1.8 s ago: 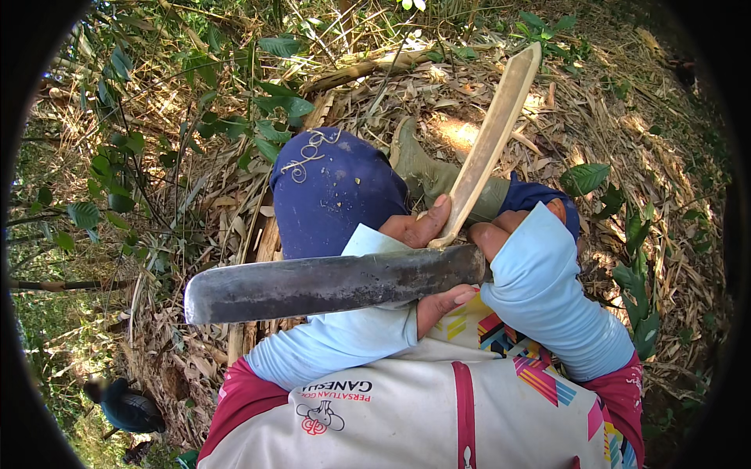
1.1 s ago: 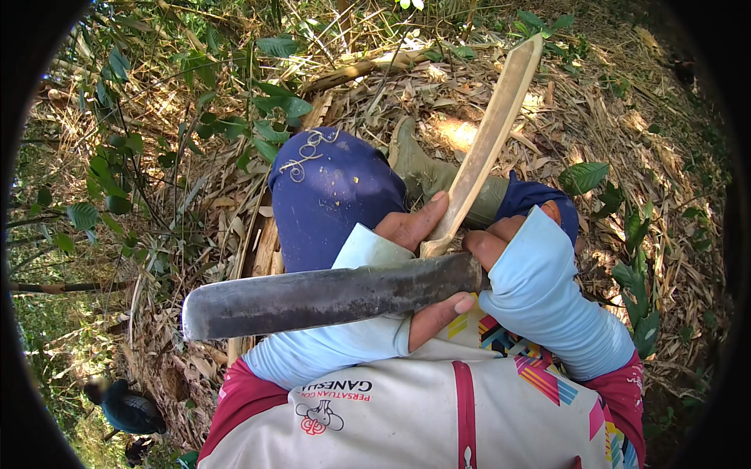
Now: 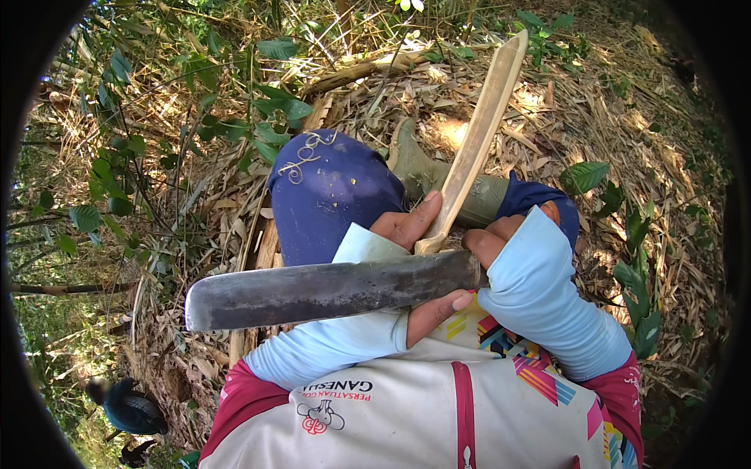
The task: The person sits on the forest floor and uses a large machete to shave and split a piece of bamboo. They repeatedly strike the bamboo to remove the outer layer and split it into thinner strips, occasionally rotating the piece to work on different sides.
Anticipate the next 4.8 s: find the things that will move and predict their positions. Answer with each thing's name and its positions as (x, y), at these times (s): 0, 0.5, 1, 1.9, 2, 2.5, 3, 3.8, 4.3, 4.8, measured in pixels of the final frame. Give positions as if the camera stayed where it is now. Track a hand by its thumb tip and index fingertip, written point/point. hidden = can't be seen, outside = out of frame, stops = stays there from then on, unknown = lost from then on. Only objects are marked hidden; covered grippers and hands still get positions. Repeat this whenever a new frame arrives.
left hand: (461, 304)/(426, 195) (463, 305)/(430, 192) (466, 304)/(426, 199) (462, 302)/(438, 193) (463, 305)/(434, 193) (467, 301)/(431, 197) (462, 303)/(438, 199) stops
right hand: (477, 262)/(473, 243) (477, 260)/(474, 240) (480, 257)/(476, 239) (477, 262)/(473, 241) (478, 261)/(473, 241) (478, 257)/(473, 239) (486, 276)/(479, 242) (475, 261)/(471, 240) (475, 256)/(474, 241) (477, 265)/(477, 238)

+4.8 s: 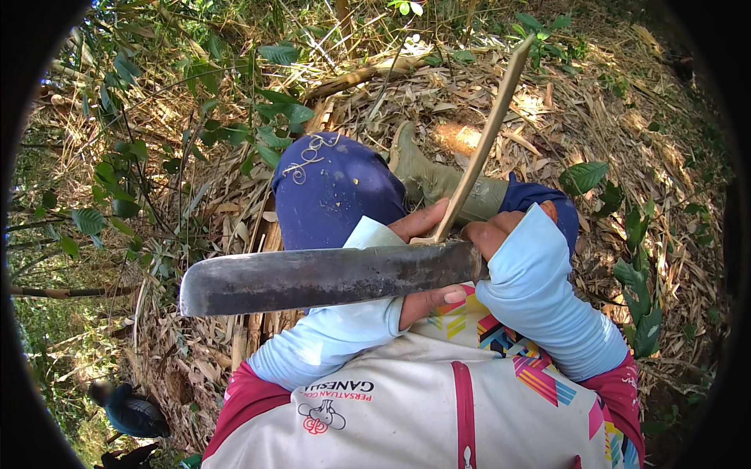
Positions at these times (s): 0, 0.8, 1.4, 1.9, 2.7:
large steel machete: (341, 278) (543, 89) (538, 81) (337, 286) (328, 295)
carved pointed bamboo piece: (469, 176) (411, 172) (380, 174) (376, 193) (362, 192)
left hand: (470, 297)/(439, 203) (393, 233)/(408, 172) (396, 252)/(398, 202) (375, 253)/(391, 174) (422, 318)/(395, 201)
right hand: (476, 263)/(475, 237) (488, 226)/(501, 210) (487, 230)/(499, 210) (492, 276)/(478, 232) (461, 255)/(452, 235)

